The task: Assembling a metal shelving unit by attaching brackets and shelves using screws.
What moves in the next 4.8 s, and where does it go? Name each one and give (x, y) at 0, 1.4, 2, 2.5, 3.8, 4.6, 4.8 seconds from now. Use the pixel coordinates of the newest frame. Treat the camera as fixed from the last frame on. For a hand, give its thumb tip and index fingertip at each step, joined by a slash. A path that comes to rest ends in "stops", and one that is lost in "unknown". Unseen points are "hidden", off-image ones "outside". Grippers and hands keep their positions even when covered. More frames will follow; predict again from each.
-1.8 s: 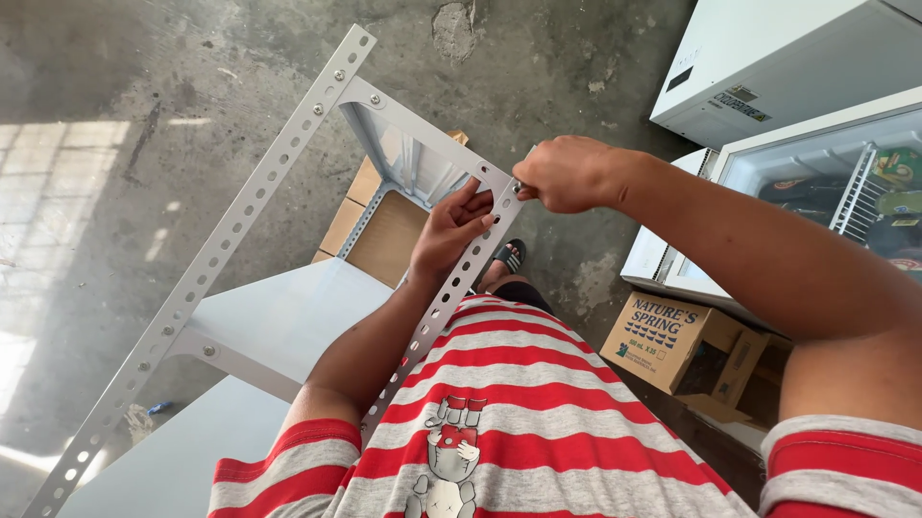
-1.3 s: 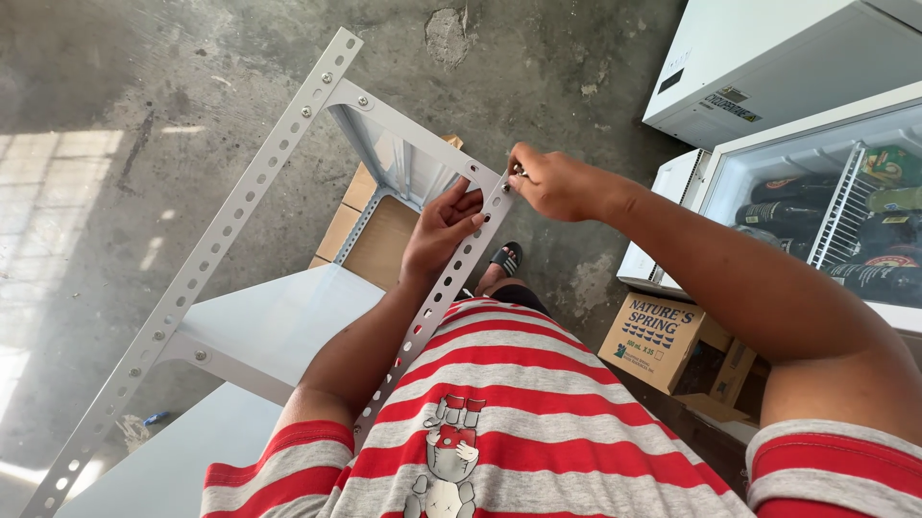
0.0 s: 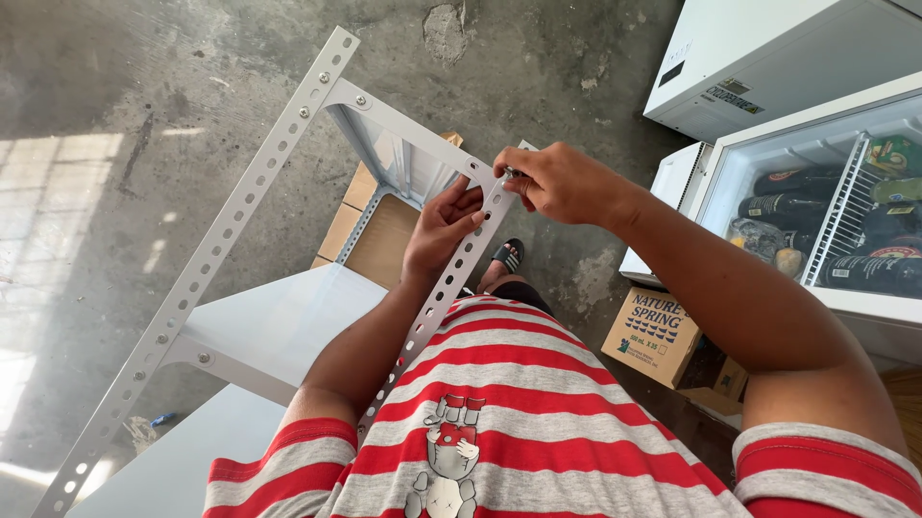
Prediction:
L-shaped metal socket wrench: (511, 173) (489, 143) (470, 170) (502, 138) (531, 217) (483, 171) (495, 138)
right hand: (505, 183)/(494, 171) (502, 179)/(509, 149) (502, 188)/(510, 180) (499, 199)/(497, 161) (510, 182)/(502, 185) (519, 180)/(510, 169) (511, 187)/(506, 170)

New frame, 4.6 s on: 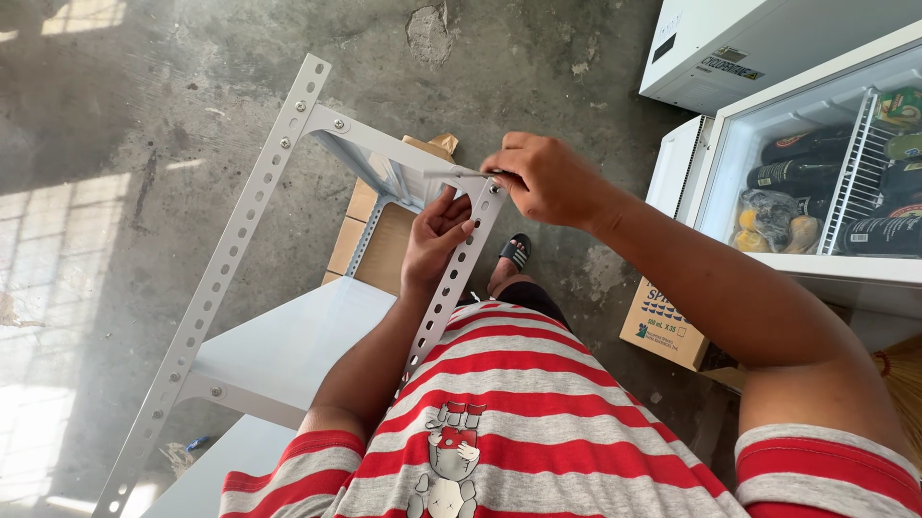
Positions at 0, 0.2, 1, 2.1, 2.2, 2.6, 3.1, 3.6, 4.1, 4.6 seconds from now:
L-shaped metal socket wrench: (461, 174) (469, 140) (514, 225) (463, 213) (458, 174) (472, 144) (481, 197) (494, 167) (508, 137) (539, 225)
right hand: (498, 180)/(488, 170) (491, 187)/(484, 171) (484, 197)/(485, 188) (501, 198)/(489, 186) (491, 196)/(492, 184) (486, 192)/(480, 172) (486, 192)/(490, 177) (494, 190)/(505, 181) (506, 189)/(494, 179) (490, 185)/(488, 163)

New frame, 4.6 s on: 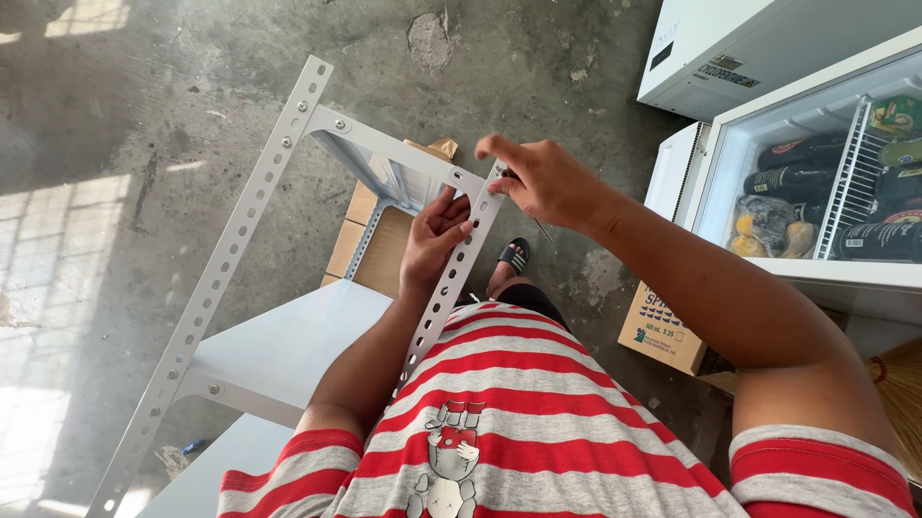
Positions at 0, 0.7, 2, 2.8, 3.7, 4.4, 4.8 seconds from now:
L-shaped metal socket wrench: (539, 226) (459, 162) (497, 178) (515, 218) (473, 143) (499, 174) (521, 218)
right hand: (490, 185)/(489, 164) (490, 190)/(484, 168) (485, 192)/(488, 166) (507, 191)/(478, 187) (491, 201)/(470, 164) (483, 195)/(506, 177) (516, 195)/(478, 189)

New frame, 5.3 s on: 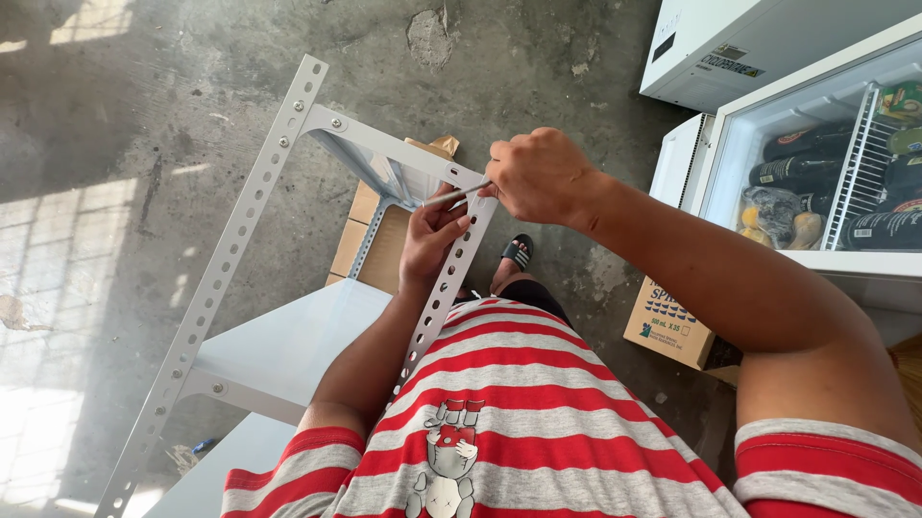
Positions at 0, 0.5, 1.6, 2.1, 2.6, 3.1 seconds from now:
L-shaped metal socket wrench: (458, 193) hidden (451, 82) (488, 120) (511, 150) (501, 155)
left hand: (469, 223)/(469, 191) (467, 220)/(463, 178) (482, 213)/(467, 185) (518, 245)/(482, 181) (523, 237)/(474, 182) (525, 232)/(471, 179)
right hand: (483, 192)/(511, 185) (500, 138)/(531, 145) (446, 121)/(453, 135) (472, 124)/(459, 143) (504, 165)/(477, 177) (504, 150)/(476, 180)

